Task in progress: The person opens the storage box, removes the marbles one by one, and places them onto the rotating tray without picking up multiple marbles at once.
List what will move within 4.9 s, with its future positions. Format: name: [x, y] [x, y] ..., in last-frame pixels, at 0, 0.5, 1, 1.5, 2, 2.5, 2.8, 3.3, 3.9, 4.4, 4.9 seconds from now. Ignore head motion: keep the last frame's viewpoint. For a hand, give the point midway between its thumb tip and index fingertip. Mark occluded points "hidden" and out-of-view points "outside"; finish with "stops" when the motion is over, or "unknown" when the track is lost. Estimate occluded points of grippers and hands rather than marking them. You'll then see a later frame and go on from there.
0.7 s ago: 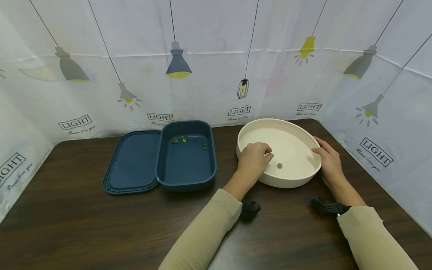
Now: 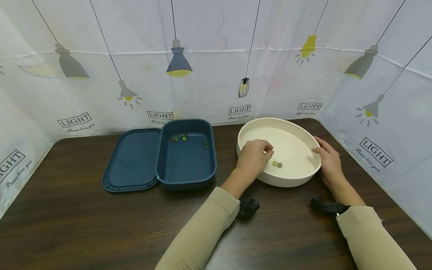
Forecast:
left hand: [276, 149] [241, 123] [212, 132] [210, 143] [213, 148] [216, 136] [236, 127] [264, 141] [259, 147] [261, 150] [260, 139]

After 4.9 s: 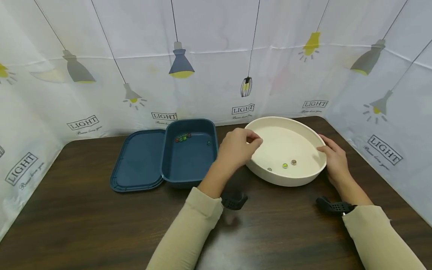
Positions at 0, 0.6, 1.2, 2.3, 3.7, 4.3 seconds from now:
teal glass marble: [208, 143] hidden hidden hidden [272, 150] [284, 150]
left hand: [263, 138] [217, 133] [215, 139] [240, 120] [274, 150] [259, 125]

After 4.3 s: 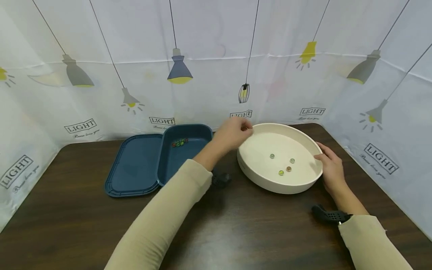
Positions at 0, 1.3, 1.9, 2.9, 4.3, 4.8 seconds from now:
left hand: [256, 131] [198, 142] [202, 144] [257, 144] [270, 153] [243, 137]

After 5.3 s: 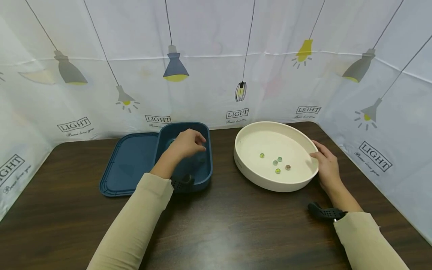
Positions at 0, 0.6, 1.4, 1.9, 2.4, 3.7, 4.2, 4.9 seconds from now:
green glass marble: hidden [202, 158] hidden hidden hidden [272, 180] stops
left hand: [212, 146] [208, 156] [212, 152] [244, 148] [263, 155] [224, 152] [197, 172] [200, 181]

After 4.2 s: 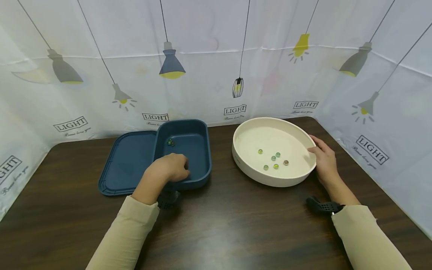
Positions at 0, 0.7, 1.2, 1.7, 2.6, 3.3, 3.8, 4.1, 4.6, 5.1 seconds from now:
red glass marble: hidden hidden hidden hidden hidden [252, 137] [253, 142] [254, 145] [254, 152] hidden
left hand: [195, 169] [199, 178] [205, 172] [206, 164] [218, 149] [257, 136] [259, 141] [259, 144] [260, 151] [260, 152]

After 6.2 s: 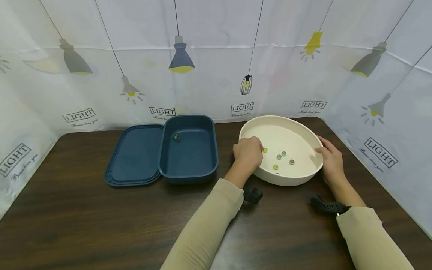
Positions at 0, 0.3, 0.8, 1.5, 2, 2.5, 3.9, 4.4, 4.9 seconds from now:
left hand: [265, 151] [264, 151] [263, 152] [268, 149] [270, 142] [216, 131] [197, 147] [197, 155] [202, 149]

